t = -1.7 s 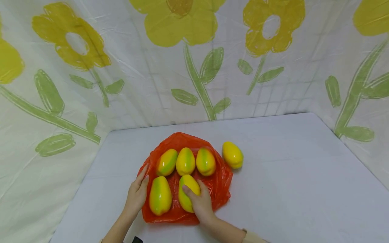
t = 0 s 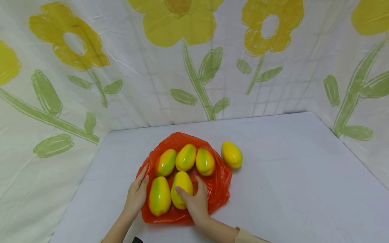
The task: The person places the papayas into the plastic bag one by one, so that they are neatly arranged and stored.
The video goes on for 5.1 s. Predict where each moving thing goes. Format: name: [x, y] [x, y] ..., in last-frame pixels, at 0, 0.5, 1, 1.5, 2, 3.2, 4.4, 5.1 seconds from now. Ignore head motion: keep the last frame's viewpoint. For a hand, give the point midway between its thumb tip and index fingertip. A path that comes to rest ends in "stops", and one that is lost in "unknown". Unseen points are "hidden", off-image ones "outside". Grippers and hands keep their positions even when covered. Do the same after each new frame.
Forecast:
right hand: [183, 180] [190, 176] [198, 176] [204, 176] [222, 169] [247, 158] [239, 148] [229, 149]

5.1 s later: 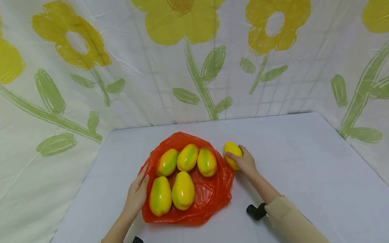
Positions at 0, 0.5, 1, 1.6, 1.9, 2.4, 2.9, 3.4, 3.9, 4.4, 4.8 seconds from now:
yellow papaya: [233, 156] [233, 156] [236, 157] [238, 159] [233, 162] [212, 188] [210, 195] [212, 193] [211, 188] [203, 183] [204, 182]
right hand: [232, 150] [232, 150] [234, 151] [238, 152] [232, 155] [209, 178] [208, 184] [209, 181] [209, 177] [203, 172] [202, 171]

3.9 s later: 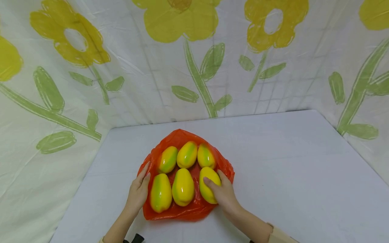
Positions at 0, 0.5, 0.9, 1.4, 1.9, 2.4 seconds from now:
yellow papaya: [210, 185] [203, 180] stops
right hand: [209, 174] [203, 168] [202, 168] [199, 168] [203, 171] [212, 166]

